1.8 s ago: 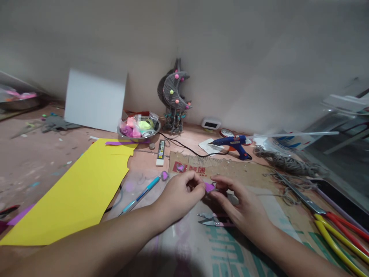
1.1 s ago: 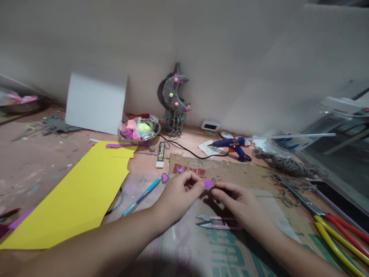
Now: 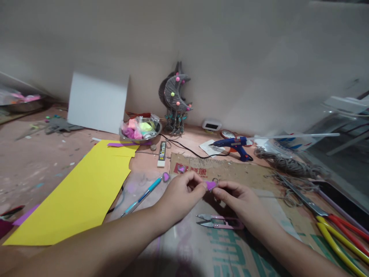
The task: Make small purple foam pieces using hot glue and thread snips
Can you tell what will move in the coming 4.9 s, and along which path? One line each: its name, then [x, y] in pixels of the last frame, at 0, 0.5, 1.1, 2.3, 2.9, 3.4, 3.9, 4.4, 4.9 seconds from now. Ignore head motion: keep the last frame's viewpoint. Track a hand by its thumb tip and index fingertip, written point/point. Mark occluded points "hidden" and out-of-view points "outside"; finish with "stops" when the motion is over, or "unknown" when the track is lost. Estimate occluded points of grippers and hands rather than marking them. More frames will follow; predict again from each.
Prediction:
purple foam heart with grey yarn attached: [211, 185] [211, 185] [212, 190] [212, 187] [212, 187] [212, 187] [214, 190] [212, 191] [213, 193]
left hand: [205, 185]/[204, 190] [205, 187]/[204, 191] [207, 192]/[206, 197] [205, 190]/[206, 194] [206, 192]/[206, 197] [207, 192]/[207, 197] [213, 190]/[212, 192] [209, 193]/[209, 197] [209, 195]/[210, 200]
right hand: [211, 189]/[212, 193] [215, 184]/[217, 197] [216, 184]/[216, 190] [214, 187]/[213, 190] [214, 186]/[215, 191] [217, 184]/[218, 195] [216, 188]/[217, 194] [215, 190]/[215, 193] [215, 191]/[214, 196]

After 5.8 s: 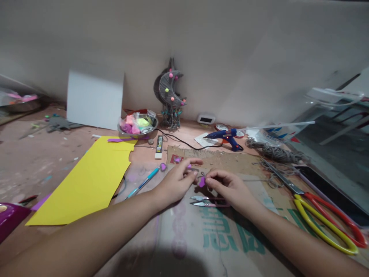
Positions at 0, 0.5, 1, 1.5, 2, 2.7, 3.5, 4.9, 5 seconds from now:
left hand: [198, 172]/[203, 164] [200, 174]/[203, 172] [203, 177]/[203, 177] [204, 178]/[203, 180] [202, 179]/[202, 180] [204, 179]/[202, 183] [202, 178]/[200, 181] [202, 175]/[204, 172] [203, 177]/[205, 175]
right hand: [205, 178]/[207, 184] [205, 177]/[205, 182] [206, 175]/[207, 180] [212, 170]/[207, 176] [206, 178]/[205, 178] [207, 176]/[206, 182] [215, 168]/[213, 171] [208, 178]/[207, 182] [208, 178]/[207, 182]

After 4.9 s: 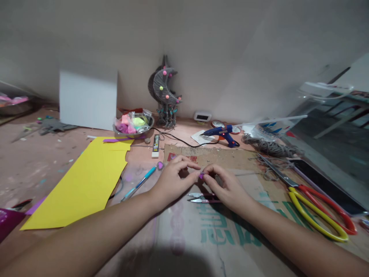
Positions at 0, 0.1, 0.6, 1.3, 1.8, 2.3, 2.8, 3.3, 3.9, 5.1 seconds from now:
left hand: [198, 172]/[201, 169] [199, 174]/[202, 172] [200, 174]/[202, 173] [197, 171]/[201, 170] [197, 167]/[199, 167] [197, 172]/[197, 175] [189, 160]/[193, 161] [191, 162]/[192, 170] [201, 174]/[200, 177] [196, 172]/[194, 177]

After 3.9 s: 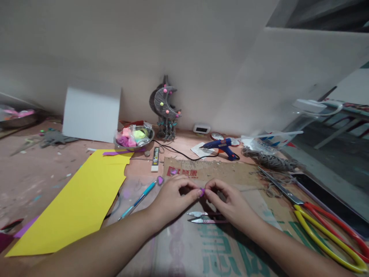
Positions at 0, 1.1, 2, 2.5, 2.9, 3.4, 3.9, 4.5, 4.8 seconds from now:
purple foam heart with grey yarn attached: [203, 192] [199, 186] [201, 194] [201, 196] [202, 196] [202, 198] [202, 197] [199, 185] [199, 184]
pink-handled thread snips: [208, 218] hidden [205, 190] [205, 191] [205, 192] [204, 193] [204, 193] [211, 226] [202, 244]
left hand: [201, 191]/[199, 194] [195, 189]/[194, 194] [197, 195]/[196, 199] [198, 197]/[196, 202] [199, 196]/[196, 202] [198, 197]/[196, 202] [199, 198]/[196, 202] [197, 188]/[195, 192] [197, 186]/[195, 192]

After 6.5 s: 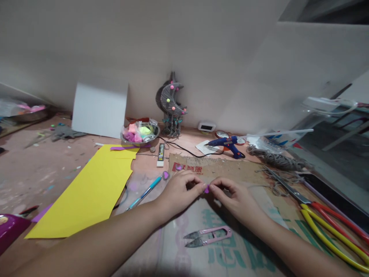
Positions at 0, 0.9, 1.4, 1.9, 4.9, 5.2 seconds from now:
purple foam heart with grey yarn attached: [207, 189] [203, 178] [200, 174] [198, 171] stops
blue hot glue gun: [227, 144] [227, 144] [234, 153] [245, 166] hidden [236, 189]
left hand: [205, 184]/[204, 190] [199, 175]/[200, 180] [197, 173]/[196, 178] [194, 171]/[194, 176] stops
right hand: [210, 186]/[209, 194] [238, 154]/[242, 146] unknown

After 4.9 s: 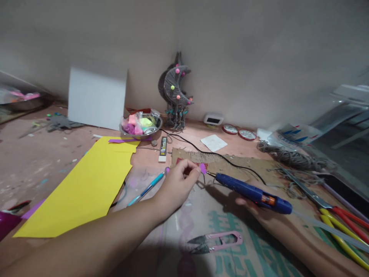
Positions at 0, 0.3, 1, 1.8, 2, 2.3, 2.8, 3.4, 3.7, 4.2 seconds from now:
purple foam heart with grey yarn attached: [203, 168] [203, 169] [204, 168] [205, 167] [204, 168] [204, 168] [207, 176] [207, 176] [205, 170] [208, 176]
blue hot glue gun: hidden [254, 194] [276, 175] [237, 135] stops
left hand: [199, 168]/[198, 174] [200, 169]/[199, 175] [201, 166]/[199, 173] [201, 167]/[199, 173] [201, 166]/[198, 172] [200, 166]/[199, 172] [204, 175]/[203, 180] [204, 174]/[203, 180] [202, 170]/[200, 175] [205, 174]/[203, 180]

